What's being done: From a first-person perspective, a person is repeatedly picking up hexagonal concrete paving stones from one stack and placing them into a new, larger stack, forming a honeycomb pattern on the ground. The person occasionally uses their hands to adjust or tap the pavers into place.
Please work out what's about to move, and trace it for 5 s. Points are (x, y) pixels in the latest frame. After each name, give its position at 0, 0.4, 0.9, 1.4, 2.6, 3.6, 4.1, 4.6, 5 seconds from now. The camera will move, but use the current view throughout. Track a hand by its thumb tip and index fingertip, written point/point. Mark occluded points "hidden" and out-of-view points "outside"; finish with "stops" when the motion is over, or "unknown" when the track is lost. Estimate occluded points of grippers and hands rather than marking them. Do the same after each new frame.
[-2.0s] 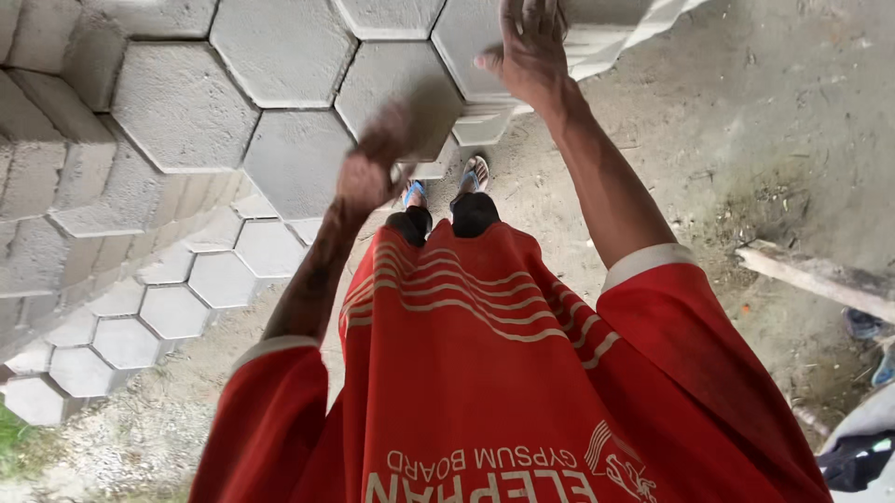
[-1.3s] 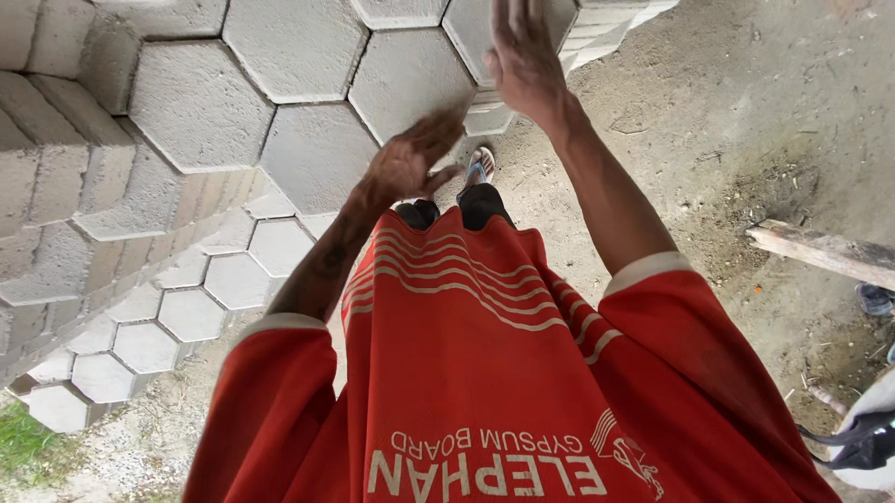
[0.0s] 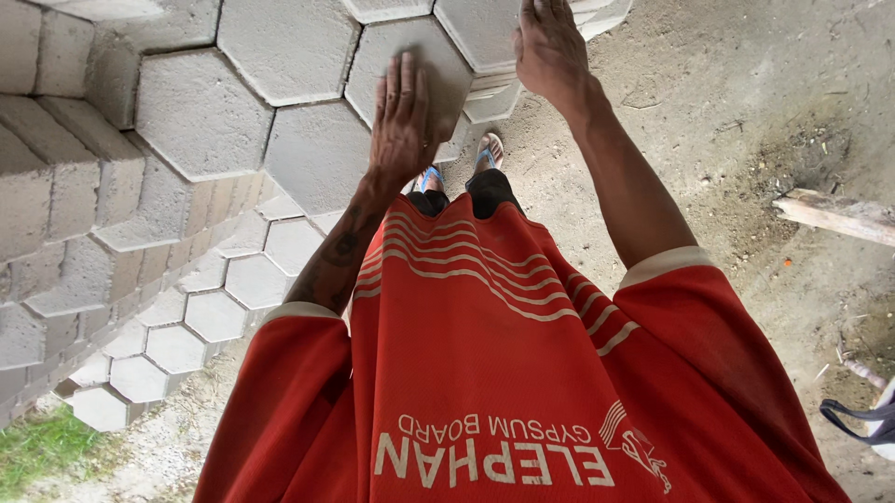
left hand: (445, 119)/(420, 71) (327, 118)/(286, 86) (252, 101)/(185, 88) (325, 112)/(260, 65) outside outside (611, 30)/outside (578, 54)/outside (571, 31)/outside
right hand: (515, 34)/outside (408, 79)/(405, 33) (347, 107)/(343, 65) (432, 39)/outside (454, 28)/outside outside outside outside outside

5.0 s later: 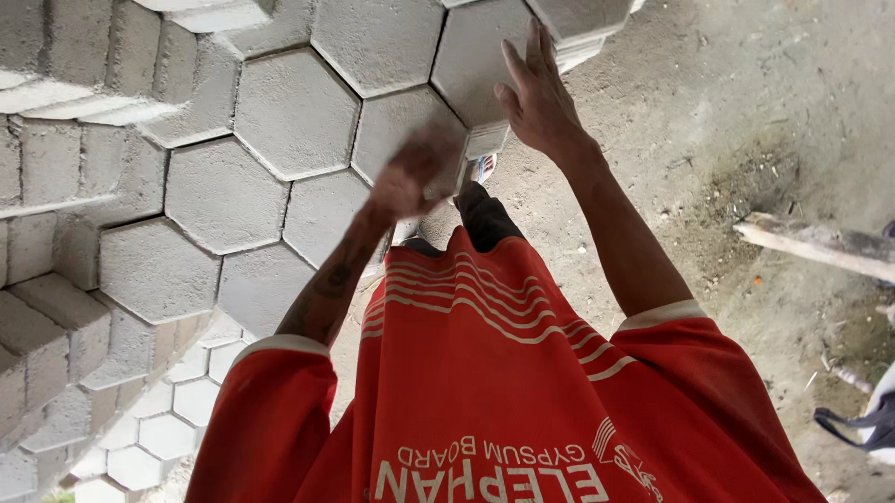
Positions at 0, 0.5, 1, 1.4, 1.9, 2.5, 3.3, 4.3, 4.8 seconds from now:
left hand: (458, 188)/(459, 149) (479, 13)/outside (538, 50)/(504, 2) (540, 63)/(524, 19) (546, 87)/(541, 48) outside outside outside (445, 208)/(410, 193)
right hand: (498, 84)/(506, 41) outside outside outside (626, 25)/outside outside outside outside (506, 173)/(498, 129)

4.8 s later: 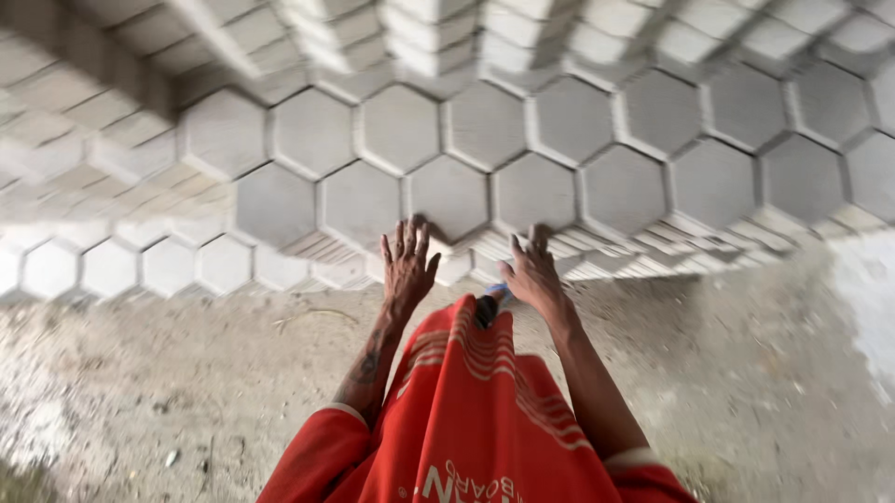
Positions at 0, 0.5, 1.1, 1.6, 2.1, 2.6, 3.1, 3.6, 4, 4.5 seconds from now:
left hand: (439, 256)/(427, 224) (270, 301)/(258, 282) outside outside outside outside outside outside outside outside
right hand: (497, 262)/(513, 235) (332, 316)/(355, 283) (4, 181)/(59, 143) outside outside outside outside outside outside outside

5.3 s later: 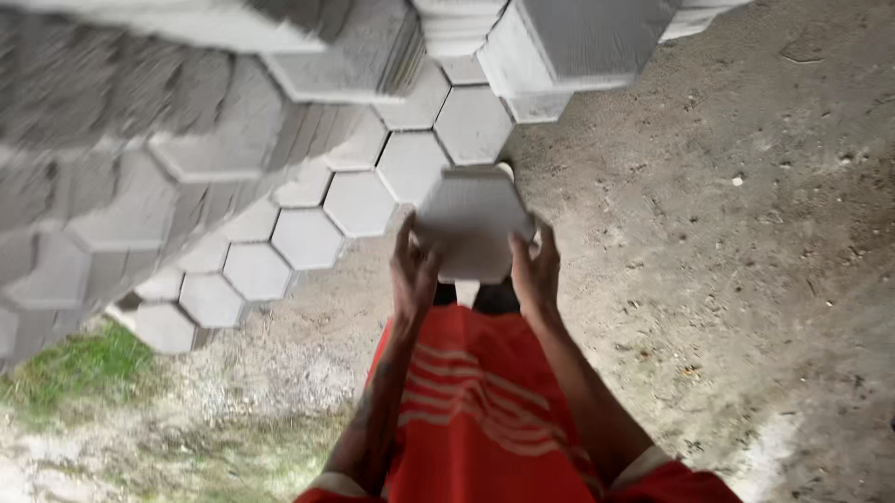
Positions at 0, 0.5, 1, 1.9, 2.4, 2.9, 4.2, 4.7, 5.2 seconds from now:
gray hexagonal concrete paver: (473, 224) (460, 140) (460, 103) (451, 97) stops
left hand: (439, 246)/(412, 213) (438, 148)/(421, 127) (432, 124)/(434, 123) (439, 171)/(433, 172) (367, 156)/(373, 131) outside outside (123, 258)/outside (379, 266)/(311, 214)
right hand: (510, 234)/(528, 216) (484, 139)/(498, 130) (485, 116)/(495, 114) (493, 145)/(495, 145) (465, 133)/(456, 119) unknown

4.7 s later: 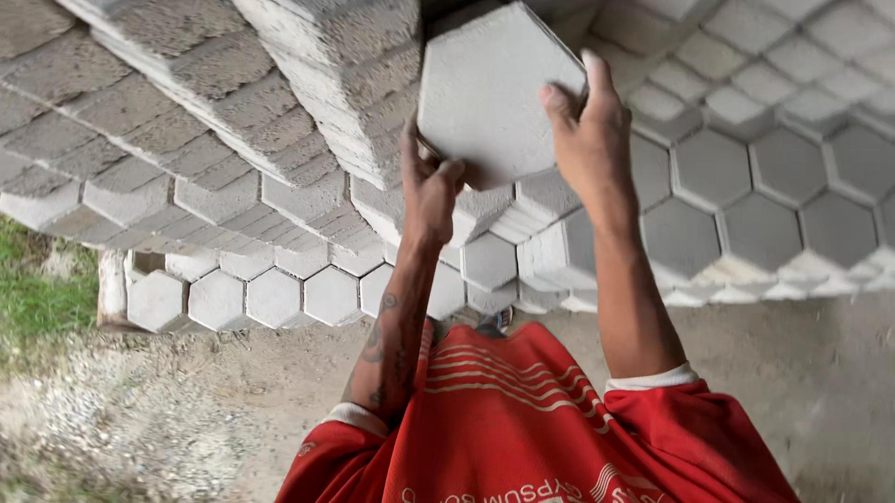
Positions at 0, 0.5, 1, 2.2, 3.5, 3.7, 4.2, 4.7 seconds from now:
gray hexagonal concrete paver: (496, 95) (503, 258) (490, 291) (497, 258) stops
left hand: (455, 172)/(424, 108) (472, 267)/(451, 228) (480, 277)/(468, 263) (472, 256)/(468, 254) (477, 254)/(475, 256) (475, 257)/(472, 261) (457, 247)/(450, 248) (459, 146)/(441, 128)
right hand: (551, 89)/(581, 53) (537, 264)/(560, 254) (509, 292)/(521, 296) (510, 266)/(513, 275) (511, 267)/(514, 276) (510, 275)/(512, 280) (511, 275)/(513, 283) (580, 55)/(576, 55)

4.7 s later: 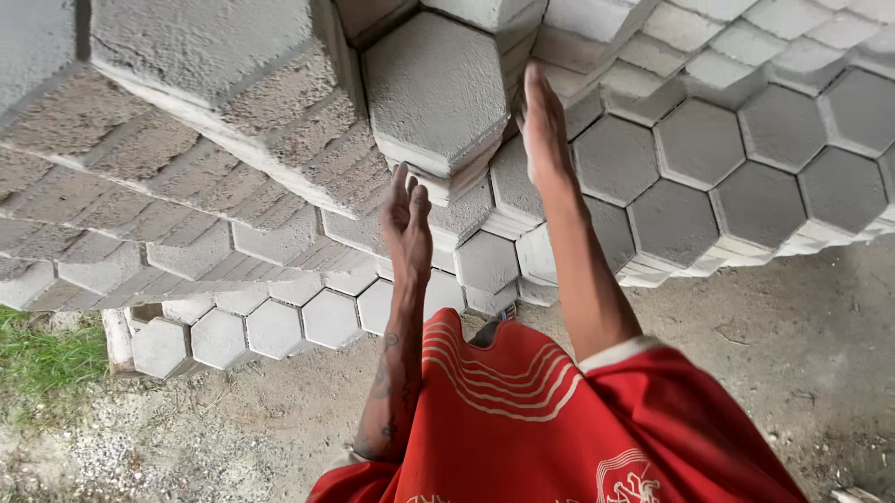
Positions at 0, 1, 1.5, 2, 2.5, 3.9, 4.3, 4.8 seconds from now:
gray hexagonal concrete paver: (435, 92) (442, 145) (454, 159) (455, 191) (501, 288) (497, 263) (498, 260) (500, 257)
left hand: (419, 188)/(400, 165) (424, 197)/(379, 181) (413, 182)/(377, 159) (406, 214)/(382, 176) (472, 295)/(459, 266) (469, 264)/(465, 262) stops
right hand: (536, 70)/(536, 61) (501, 130)/(518, 113) (506, 147)/(529, 124) (502, 207)/(529, 168) (521, 303)/(545, 296) (524, 268)/(526, 267) (521, 265)/(522, 268) (516, 266)/(529, 278)

